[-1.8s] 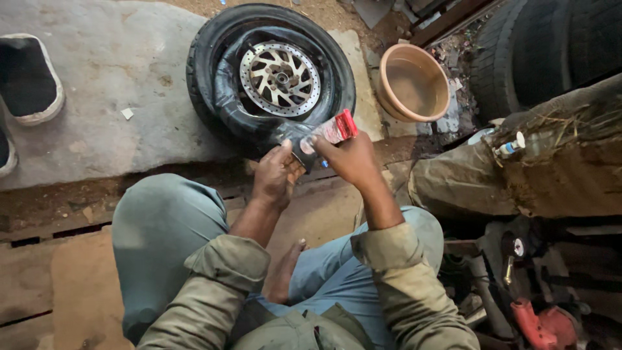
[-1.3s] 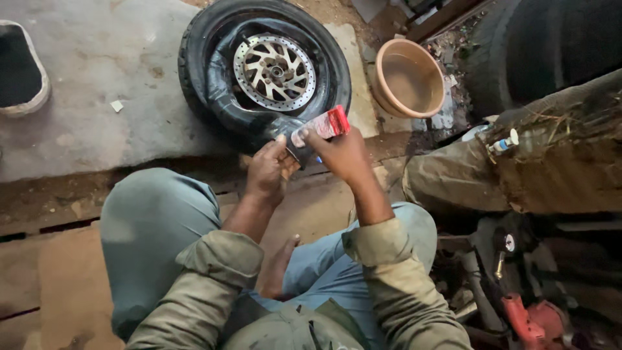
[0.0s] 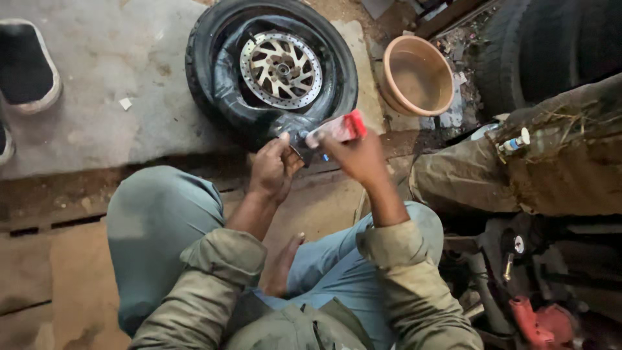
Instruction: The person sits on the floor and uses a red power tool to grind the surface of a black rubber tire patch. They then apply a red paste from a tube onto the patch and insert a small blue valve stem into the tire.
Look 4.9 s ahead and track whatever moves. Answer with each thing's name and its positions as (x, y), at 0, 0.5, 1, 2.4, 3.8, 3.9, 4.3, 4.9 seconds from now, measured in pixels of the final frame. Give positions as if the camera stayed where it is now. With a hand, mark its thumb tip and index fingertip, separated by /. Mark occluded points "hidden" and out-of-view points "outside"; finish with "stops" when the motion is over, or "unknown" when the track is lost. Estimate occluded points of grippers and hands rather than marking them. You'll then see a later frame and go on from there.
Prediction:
red and white glue tube: (337, 129) (328, 129) (341, 120) (339, 123) (338, 122) (333, 127) (324, 124) (339, 113)
right hand: (321, 138)/(325, 136) (314, 139)/(320, 136) (323, 134)/(332, 133) (318, 132)/(327, 133) (321, 133)/(326, 135) (321, 135)/(327, 134) (312, 133)/(320, 133) (322, 125)/(330, 126)

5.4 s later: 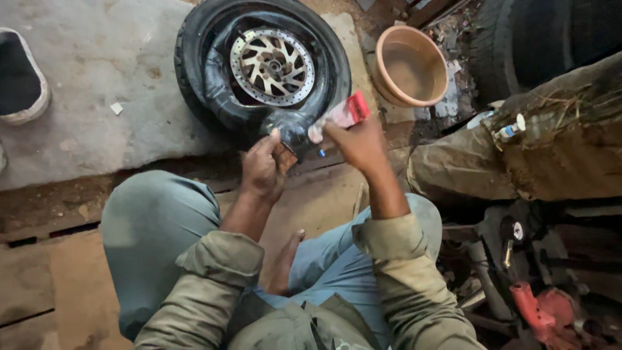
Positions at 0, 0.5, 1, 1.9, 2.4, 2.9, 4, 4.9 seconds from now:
red and white glue tube: (340, 117) (468, 125) (433, 216) (377, 221) (377, 221) (377, 221) hidden hidden
black rubber inner tube: (259, 118) (268, 119) (323, 104) (318, 108) (306, 109) (299, 108) (266, 117) (262, 104)
small blue-backed tire patch: hidden hidden hidden hidden hidden (410, 211) (326, 147) (316, 147)
left hand: (272, 132)/(284, 132) (274, 130)/(286, 128) (309, 103)/(323, 113) (324, 109)/(338, 111) (323, 113)/(332, 119) (312, 110)/(322, 114) (305, 153)/(296, 138) (312, 148)/(299, 123)
right hand: (317, 125)/(325, 123) (449, 130)/(442, 128) (424, 232)/(426, 227) (396, 221)/(398, 215) (397, 213)/(400, 212) (414, 209)/(420, 206) (333, 141)/(329, 139) (324, 142)/(321, 140)

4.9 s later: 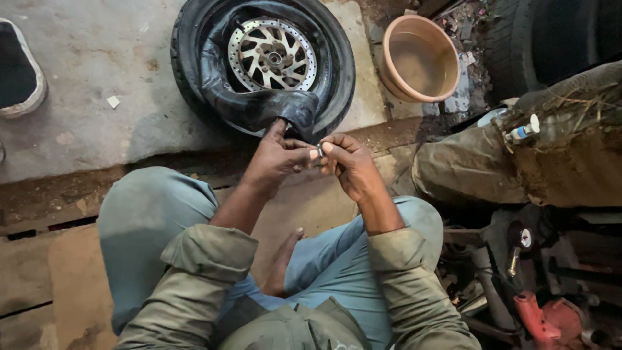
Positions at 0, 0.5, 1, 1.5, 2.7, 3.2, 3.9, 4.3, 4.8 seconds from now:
right hand: (328, 145)/(325, 143) (327, 146)/(324, 144) (325, 147)/(322, 144) (316, 155)/(313, 152) (349, 141)/(344, 132) (333, 154)/(326, 146) (329, 155)/(326, 147) (327, 157)/(323, 153) (331, 153)/(326, 150)

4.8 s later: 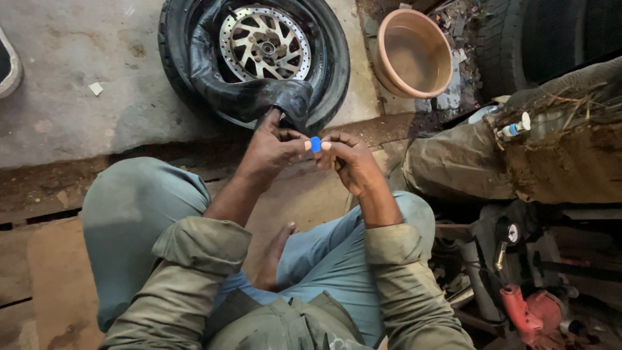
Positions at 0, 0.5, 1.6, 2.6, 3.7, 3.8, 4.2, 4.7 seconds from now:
black rubber inner tube: (259, 95) (261, 97) (259, 95) (256, 94) (259, 118) (261, 113) (265, 94) (267, 84)
small blue-backed tire patch: (315, 144) (316, 147) (311, 143) (309, 140) (332, 105) (335, 98) (343, 101) (342, 100)
left hand: (309, 144)/(300, 115) (309, 145)/(301, 115) (306, 141)/(296, 115) (303, 137)/(295, 121) (256, 117)/(270, 115) (256, 118)/(272, 116) (262, 110)/(281, 110) (267, 102)/(291, 104)
right hand: (327, 145)/(322, 142) (324, 146)/(321, 148) (320, 148)/(322, 141) (324, 142)/(329, 131) (340, 112)/(339, 103) (341, 105)/(341, 98) (347, 107)/(346, 100) (348, 104)/(345, 99)

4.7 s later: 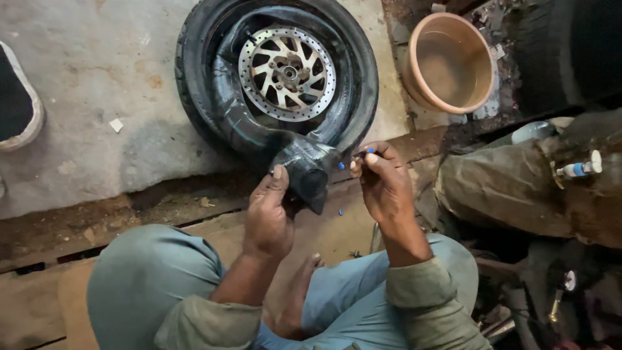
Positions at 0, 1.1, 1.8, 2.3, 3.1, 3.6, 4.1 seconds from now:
black rubber inner tube: (277, 146) (290, 156) (277, 165) (277, 164) stops
small blue-backed tire patch: (364, 153) (337, 134) (328, 138) (331, 139) (330, 141) (330, 187) (317, 188)
left hand: (277, 167)/(305, 168) (288, 176)/(303, 166) (284, 172)/(302, 161) (282, 172)/(304, 163) (280, 171)/(297, 161) (282, 170)/(297, 168) (288, 173)/(303, 173)
right hand: (371, 158)/(368, 151) (342, 142)/(344, 137) (334, 143)/(336, 140) (337, 144)/(339, 141) (338, 148)/(340, 144) (340, 186)/(337, 186) (327, 189)/(326, 187)

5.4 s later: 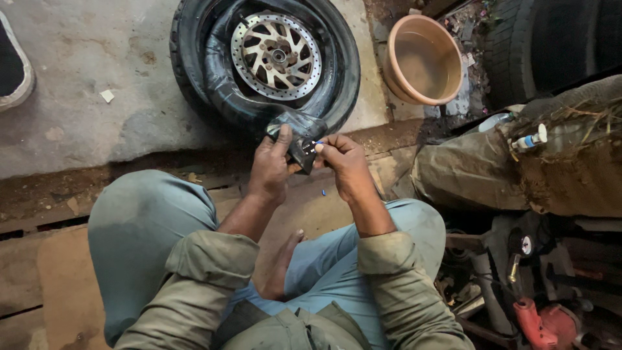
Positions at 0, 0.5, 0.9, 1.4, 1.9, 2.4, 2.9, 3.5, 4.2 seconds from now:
small blue-backed tire patch: (310, 146) (308, 146) (312, 145) (308, 146) (310, 146) (307, 145) (305, 148) (308, 148) (329, 134)
left hand: (283, 127)/(295, 129) (284, 127)/(296, 131) (283, 126)/(296, 130) (284, 127)/(296, 131) (304, 149)/(301, 138) (303, 148)/(298, 140) (298, 145)/(299, 144) (286, 126)/(298, 136) (279, 123)/(292, 125)
right hand: (320, 147)/(317, 146) (317, 147)/(315, 146) (321, 145)/(318, 144) (317, 147)/(314, 147) (318, 146)/(316, 146) (314, 147)/(312, 147) (313, 148)/(311, 148) (317, 146)/(315, 146) (338, 137)/(334, 136)

